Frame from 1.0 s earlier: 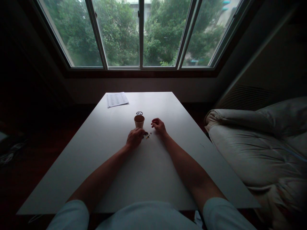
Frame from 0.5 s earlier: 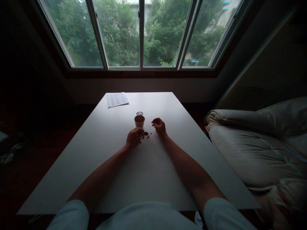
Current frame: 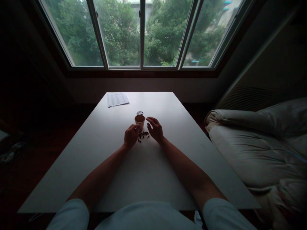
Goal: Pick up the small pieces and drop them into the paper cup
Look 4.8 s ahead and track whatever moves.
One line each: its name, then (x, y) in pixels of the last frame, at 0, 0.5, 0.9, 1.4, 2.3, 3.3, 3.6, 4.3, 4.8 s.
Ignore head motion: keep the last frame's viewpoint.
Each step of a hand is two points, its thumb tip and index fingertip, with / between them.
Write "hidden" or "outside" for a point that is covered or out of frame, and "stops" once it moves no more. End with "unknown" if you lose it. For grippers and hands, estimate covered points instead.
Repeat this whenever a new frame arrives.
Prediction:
left hand: (138, 129)/(141, 128) (137, 129)/(140, 126) (137, 129)/(140, 126) (136, 130)/(139, 127) (139, 131)/(141, 121) (140, 132)/(141, 122) (136, 129)/(138, 123) stops
right hand: (149, 124)/(146, 119) (143, 128)/(142, 118) (144, 127)/(143, 118) (150, 122)/(149, 118) (153, 121)/(151, 119) (149, 129)/(147, 128) (148, 131)/(147, 131) stops

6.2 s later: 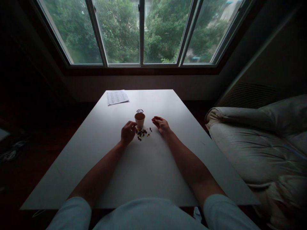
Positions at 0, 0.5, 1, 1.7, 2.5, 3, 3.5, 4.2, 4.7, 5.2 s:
left hand: (134, 127)/(137, 125) (135, 130)/(138, 130) (139, 132)/(140, 132) (139, 131)/(141, 131) (140, 130)/(141, 129) (137, 128)/(138, 126) (135, 122)/(135, 121) (135, 123)/(137, 118) (135, 122)/(137, 115) (131, 123)/(132, 122)
right hand: (155, 121)/(156, 118) (155, 120)/(156, 118) (154, 119)/(156, 117) (152, 118)/(154, 115) (145, 116)/(146, 113) (152, 117)/(152, 115) (153, 119)/(153, 118) (153, 120)/(152, 119) (153, 120)/(151, 119) (149, 125)/(147, 124)

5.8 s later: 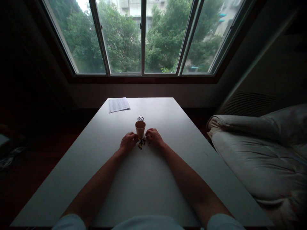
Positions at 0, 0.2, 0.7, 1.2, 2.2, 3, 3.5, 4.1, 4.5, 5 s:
left hand: (137, 139)/(139, 139) (138, 139)/(139, 139) (140, 141)/(142, 140) (140, 143)/(143, 140) (140, 142)/(141, 141) (143, 143)/(143, 141) (142, 143)/(143, 141) stops
right hand: (148, 137)/(146, 136) (148, 136)/(146, 136) (148, 137)/(145, 137) (145, 138)/(143, 138) (144, 140)/(143, 138) (149, 131)/(150, 132) (151, 130)/(151, 128) stops

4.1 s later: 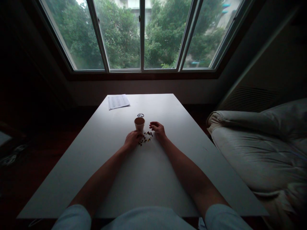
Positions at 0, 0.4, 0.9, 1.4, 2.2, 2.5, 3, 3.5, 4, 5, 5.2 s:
left hand: (142, 136)/(144, 136) (142, 137)/(144, 136) (142, 137)/(144, 135) (141, 137)/(142, 136) (141, 137)/(142, 135) (142, 137)/(143, 136) (142, 138)/(143, 137) (142, 136)/(143, 137) (142, 136)/(143, 136) (138, 126)/(138, 126) (139, 125)/(138, 124)
right hand: (152, 126)/(151, 123) (152, 126)/(151, 124) (152, 126)/(151, 124) (152, 126)/(151, 124) (152, 126)/(151, 124) (151, 125)/(151, 124) (151, 123)/(152, 122) (151, 120)/(150, 120) (146, 120)/(144, 120) (155, 123)/(153, 123) (155, 123)/(153, 123)

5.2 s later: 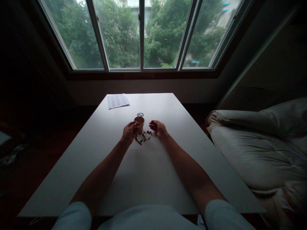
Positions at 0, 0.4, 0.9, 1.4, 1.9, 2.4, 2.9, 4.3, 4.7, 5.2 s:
left hand: (138, 123)/(137, 123) (138, 122)/(138, 120) (137, 121)/(142, 118) (133, 125)/(133, 126) (133, 135)/(135, 134) stops
right hand: (154, 122)/(152, 122) (154, 122)/(152, 122) (154, 122)/(152, 122) (154, 122)/(153, 122) (153, 122)/(152, 122) (142, 133)/(140, 133) unknown

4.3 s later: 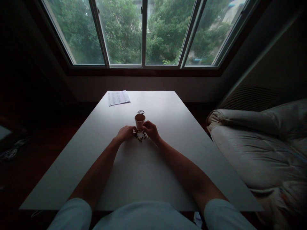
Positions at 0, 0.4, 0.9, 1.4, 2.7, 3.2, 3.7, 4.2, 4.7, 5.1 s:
left hand: (134, 133)/(137, 132) (135, 134)/(137, 133) (134, 134)/(137, 132) (134, 131)/(135, 131) (136, 120)/(137, 118) (133, 121)/(135, 118) (132, 121)/(133, 120) (130, 123)/(132, 122) (130, 128)/(130, 128) (133, 131)/(133, 130)
right hand: (143, 127)/(143, 127) (143, 127)/(144, 126) (145, 127)/(144, 125) (146, 125)/(146, 124) (151, 121)/(150, 120) (151, 121)/(149, 119) (149, 118)/(147, 115) (150, 116)/(148, 114) (154, 122)/(152, 122) (151, 125)/(150, 125)

